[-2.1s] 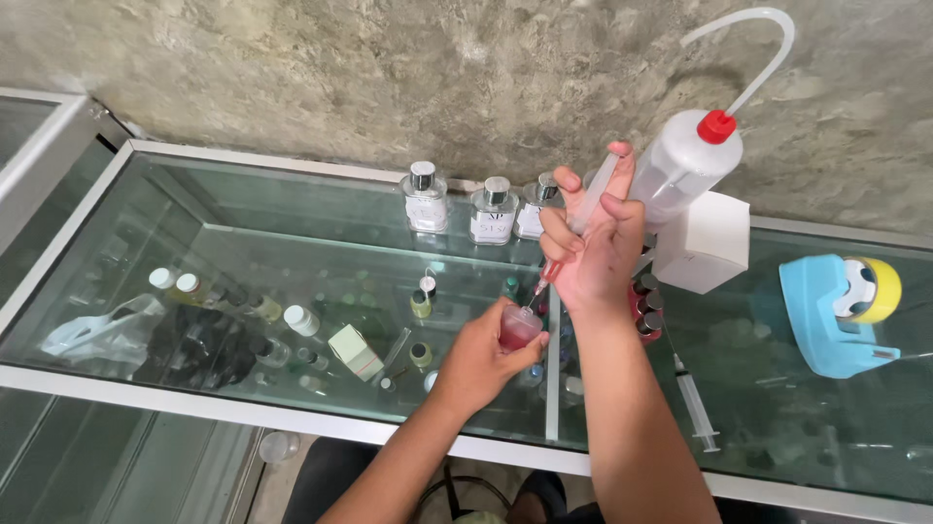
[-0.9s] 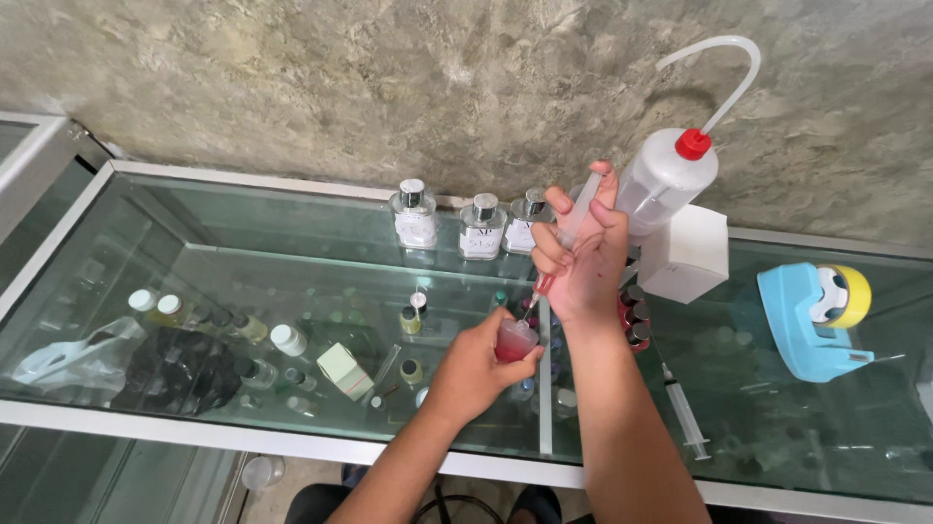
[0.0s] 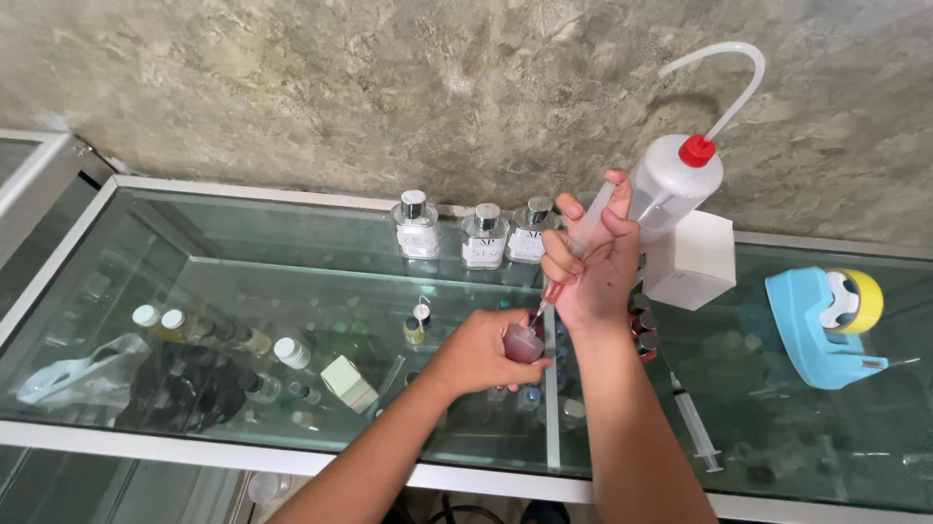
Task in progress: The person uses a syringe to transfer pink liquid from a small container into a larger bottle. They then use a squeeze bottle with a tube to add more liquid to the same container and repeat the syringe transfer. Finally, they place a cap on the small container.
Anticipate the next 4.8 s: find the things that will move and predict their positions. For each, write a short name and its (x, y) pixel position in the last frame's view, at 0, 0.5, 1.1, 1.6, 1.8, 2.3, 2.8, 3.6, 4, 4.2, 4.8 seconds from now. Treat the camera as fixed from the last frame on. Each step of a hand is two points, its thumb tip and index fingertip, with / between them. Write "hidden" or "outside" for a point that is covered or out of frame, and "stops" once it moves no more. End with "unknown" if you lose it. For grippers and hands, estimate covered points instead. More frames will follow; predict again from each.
clear syringe with needle: (580, 240) (583, 242) (582, 246) (583, 249) (584, 247) (588, 258) stops
right hand: (605, 209)/(612, 177) (612, 208)/(620, 178) (610, 211)/(618, 183) (614, 216)/(620, 193) (626, 208)/(619, 189) (651, 198)/(602, 229) (646, 197)/(604, 228) (638, 200)/(604, 222) (638, 200)/(606, 220) stops

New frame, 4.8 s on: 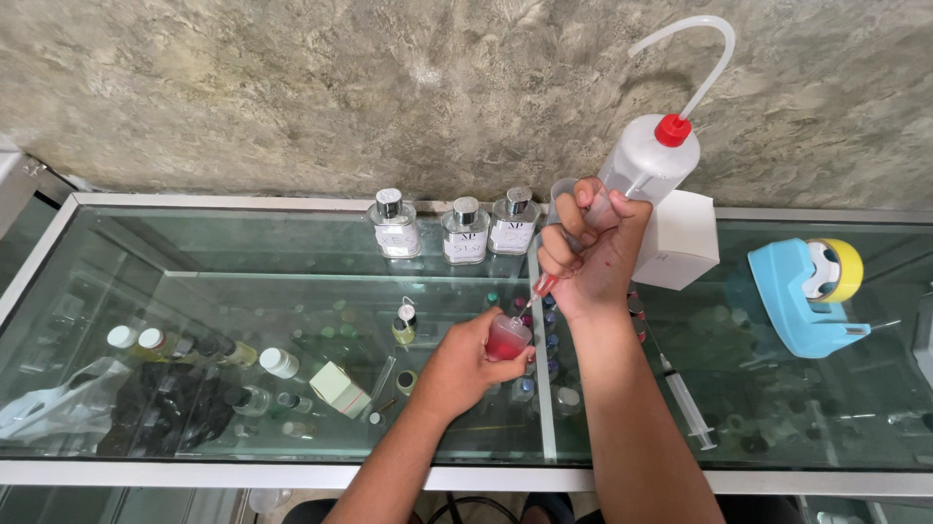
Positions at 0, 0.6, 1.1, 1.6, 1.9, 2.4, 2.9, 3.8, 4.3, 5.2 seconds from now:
clear syringe with needle: (571, 247) (571, 248) (566, 255) (563, 257) (562, 258) (559, 260) (545, 255) (545, 266) (542, 261) (545, 232)
right hand: (611, 190)/(588, 203) (606, 197)/(591, 201) (600, 207)/(594, 197) (594, 212)/(594, 196) (590, 214)/(595, 194) (593, 214)/(597, 192) (564, 232)/(550, 218) (571, 223)/(548, 228) (574, 214)/(555, 218) (572, 183)/(542, 171)

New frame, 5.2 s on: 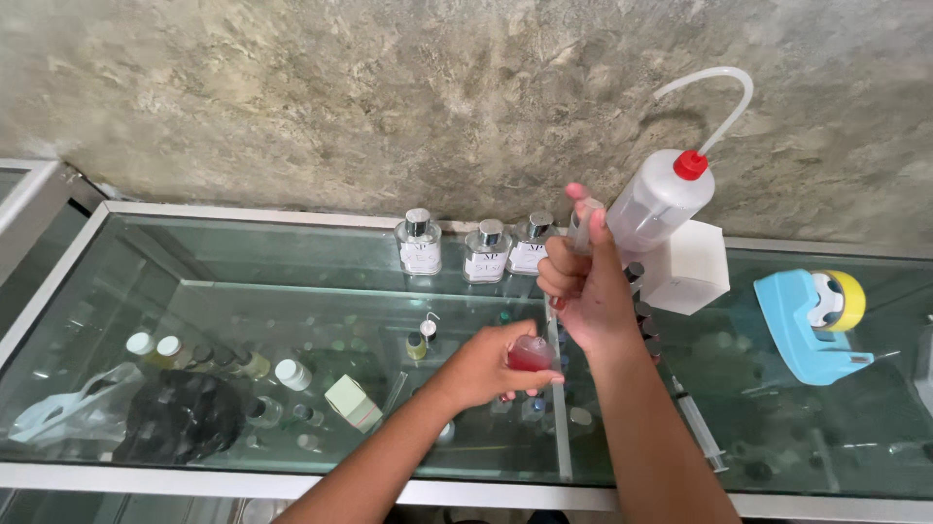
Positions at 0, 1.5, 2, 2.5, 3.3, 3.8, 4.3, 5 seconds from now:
small frosted bottle of pink liquid: (529, 355) (543, 368) (544, 373) (545, 374) (542, 366) (540, 365) (541, 362) (533, 369)
clear syringe with needle: (573, 255) (590, 270) (592, 286) (597, 284) (587, 257) (590, 259) (613, 270) (606, 270)
right hand: (601, 210)/(571, 197) (614, 230)/(587, 249) (625, 234)/(613, 257) (641, 232)/(616, 253) (647, 205)/(593, 233) (638, 193)/(606, 261) (684, 206)/(638, 255) (664, 207)/(631, 248)

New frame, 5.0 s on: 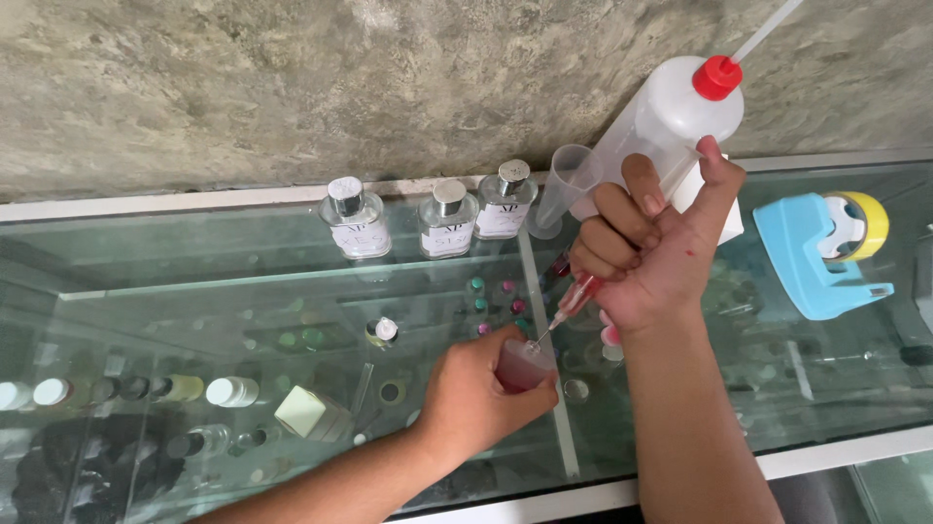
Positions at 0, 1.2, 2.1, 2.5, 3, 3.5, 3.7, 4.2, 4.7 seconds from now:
clear syringe with needle: (620, 247) (618, 248) (616, 263) (615, 264) (612, 267) (613, 267) (613, 267) (608, 267) (656, 289)
left hand: (549, 381)/(521, 378) (547, 379)/(513, 372) (547, 384)/(515, 377) (547, 383)/(516, 375) (548, 383)/(517, 376) (546, 384)/(518, 376) (547, 380)/(523, 373) (551, 373)/(521, 365) (558, 358)/(532, 354)
right hand: (703, 149)/(653, 213) (691, 159)/(667, 206) (697, 170)/(693, 184) (699, 177)/(701, 181) (688, 182)/(698, 171) (684, 167)/(707, 176) (683, 162)/(706, 174) (654, 207)/(701, 179) (838, 239)/(792, 240)

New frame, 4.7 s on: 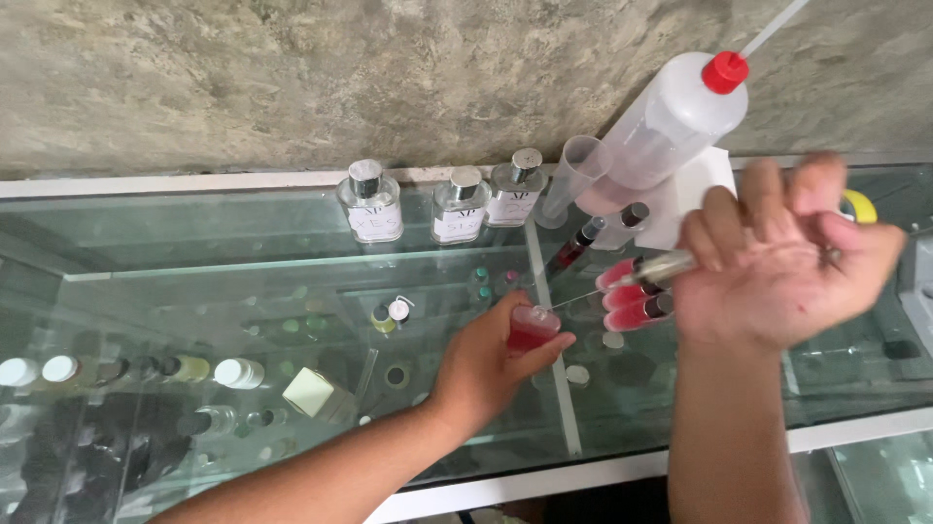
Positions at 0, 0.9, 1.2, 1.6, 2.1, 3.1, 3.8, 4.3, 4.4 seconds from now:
small frosted bottle of pink liquid: (532, 329) (519, 352) (508, 372) stops
clear syringe with needle: (671, 266) (656, 392) (640, 374) (622, 360) (611, 354) (636, 354) (644, 363) (642, 363) (646, 372)
left hand: (571, 338)/(544, 336) (531, 362)/(521, 347) (523, 389)/(506, 370) (536, 387)/(521, 381) (538, 376)/(534, 349) (526, 386)/(528, 356) (524, 389)/(525, 355) (515, 390)/(517, 354) (517, 391)/(517, 356)
right hand: (841, 220)/(800, 219) (674, 423)/(650, 415) (655, 409)/(641, 393) (641, 396)/(625, 379) (622, 371)/(610, 353) (650, 401)/(646, 367) (654, 398)/(645, 371) (653, 404)/(651, 375) (645, 407)/(637, 386)

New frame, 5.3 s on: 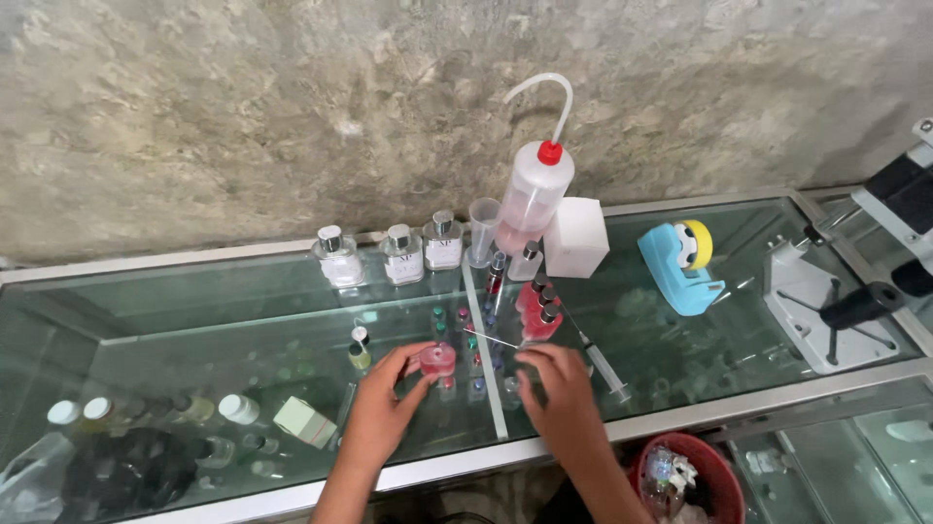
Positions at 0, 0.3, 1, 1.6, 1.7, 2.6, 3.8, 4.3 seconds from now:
clear syringe with needle: (528, 351) (543, 377) (593, 373) (579, 368) (581, 369) (594, 355) (597, 386) hidden
squeeze bottle with red cap and curved tube: (532, 196) (532, 196) (532, 196) (532, 196) (532, 196) (532, 196) (628, 118) (605, 362)
right hand: (520, 380)/(518, 352) (565, 396)/(556, 393) (589, 394)/(601, 400) (579, 375)/(586, 374) (580, 377)/(586, 376) (578, 354)/(583, 352) (602, 118)/(662, 47) (563, 365)/(602, 291)

